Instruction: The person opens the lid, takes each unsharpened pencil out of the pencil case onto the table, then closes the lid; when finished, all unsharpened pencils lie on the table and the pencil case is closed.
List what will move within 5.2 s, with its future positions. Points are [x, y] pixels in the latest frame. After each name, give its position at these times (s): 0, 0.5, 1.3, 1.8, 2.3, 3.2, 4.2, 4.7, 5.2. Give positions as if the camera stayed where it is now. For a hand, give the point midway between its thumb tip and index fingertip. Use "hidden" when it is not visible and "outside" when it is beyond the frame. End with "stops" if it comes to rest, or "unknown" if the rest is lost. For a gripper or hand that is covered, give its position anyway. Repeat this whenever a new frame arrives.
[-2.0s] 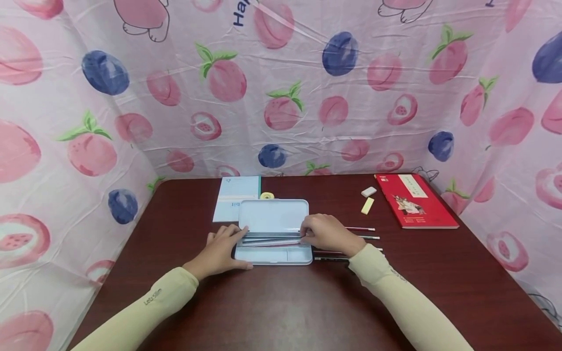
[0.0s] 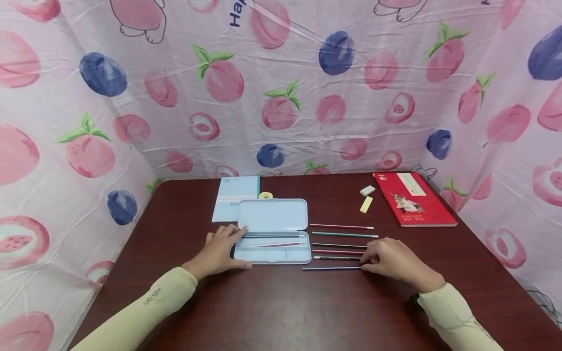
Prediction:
dark blue pencil: [272, 236] [272, 236] [272, 236] [272, 236] [272, 236] [272, 238] [302, 228] [339, 219] [340, 219]
right hand: [366, 268] [332, 244] [300, 240] [299, 241] [298, 241] [301, 242] [331, 230] [367, 224] [366, 223]

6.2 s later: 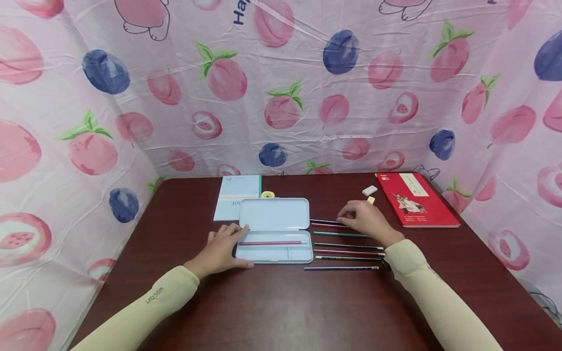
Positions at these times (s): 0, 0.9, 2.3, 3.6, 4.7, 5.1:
red pencil: [273, 242] [273, 242] [281, 233] [339, 273] stops
right hand: [344, 221] [300, 242] [312, 232] [370, 274] [340, 228] [307, 199]

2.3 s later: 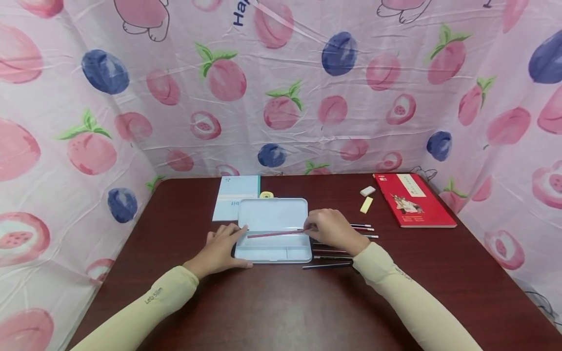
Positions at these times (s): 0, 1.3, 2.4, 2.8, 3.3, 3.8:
light blue pencil case with hinged lid: [273, 231] [273, 231] [273, 231] [274, 230] [273, 232] [273, 243]
red pencil: [280, 233] [338, 273] stops
right hand: [310, 232] [368, 273] [339, 228] [306, 199] [305, 205] [307, 239]

